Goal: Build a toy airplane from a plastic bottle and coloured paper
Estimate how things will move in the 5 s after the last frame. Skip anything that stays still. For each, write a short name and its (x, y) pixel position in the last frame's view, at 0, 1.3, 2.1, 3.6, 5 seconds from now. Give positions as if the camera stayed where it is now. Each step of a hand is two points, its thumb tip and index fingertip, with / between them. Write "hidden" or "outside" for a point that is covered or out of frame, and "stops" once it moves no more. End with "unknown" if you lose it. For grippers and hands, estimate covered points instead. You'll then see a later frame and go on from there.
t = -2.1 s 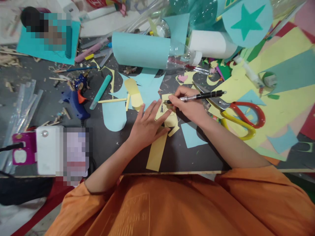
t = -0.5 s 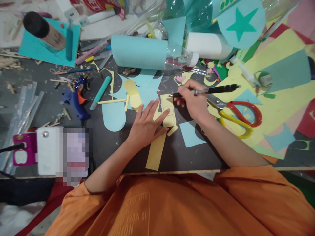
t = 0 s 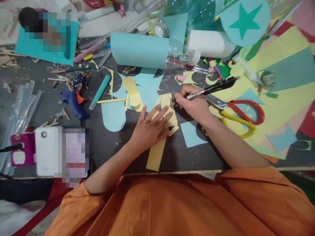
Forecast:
black and silver pen: (207, 90) (208, 87) (204, 91) (203, 84) hidden
yellow paper piece with drawn circles: (168, 110) (168, 111) (168, 110) (168, 110) (162, 83)
left hand: (169, 131)/(172, 114) (170, 131)/(172, 114) (170, 130)/(173, 114) (169, 131)/(172, 114) (161, 116)/(155, 92)
right hand: (174, 95)/(185, 102) (174, 86)/(182, 95) (173, 89)/(183, 95) (176, 93)/(186, 98) (170, 100)/(176, 107)

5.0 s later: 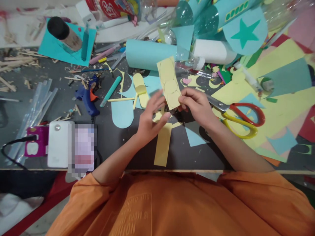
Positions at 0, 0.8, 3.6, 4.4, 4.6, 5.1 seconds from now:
yellow paper piece with drawn circles: (170, 84) (148, 104) (157, 105) (152, 99) stops
scissors with red and yellow handles: (227, 110) (228, 111) hidden hidden (190, 135) (192, 140)
left hand: (169, 113)/(163, 91) (161, 103)/(161, 115) (161, 101)/(165, 111) (154, 97)/(164, 107) (154, 96)/(163, 105) (153, 95)/(161, 109)
right hand: (176, 99)/(182, 106) (233, 123)/(231, 104) unknown

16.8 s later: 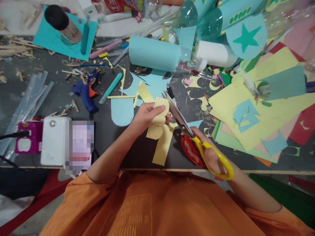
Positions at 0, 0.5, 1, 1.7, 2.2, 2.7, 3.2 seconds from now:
yellow paper piece with drawn circles: (158, 118) (162, 106) (163, 102) (173, 102) (143, 93) (145, 96) (146, 96)
scissors with red and yellow handles: (191, 136) (199, 131) (203, 125) (202, 103) (197, 117) (187, 126) (185, 127)
left hand: (169, 107)/(168, 118) (167, 110)/(162, 112) (166, 107)/(161, 109) (170, 109)/(166, 106) (157, 96)/(161, 111) (159, 98)/(166, 111) (160, 98)/(167, 112)
right hand: (213, 152)/(181, 138) (222, 148)/(190, 135) (238, 143)/(197, 133) (184, 113)/(189, 100) (204, 117)/(188, 124) (186, 131)/(177, 131) (186, 130)/(178, 134)

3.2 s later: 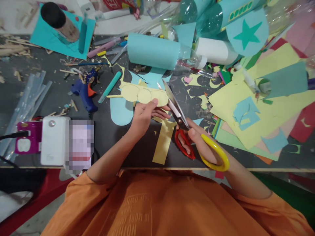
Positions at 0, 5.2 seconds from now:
yellow paper piece with drawn circles: (145, 95) (161, 100)
left hand: (160, 96)/(166, 111) (168, 105)/(165, 117)

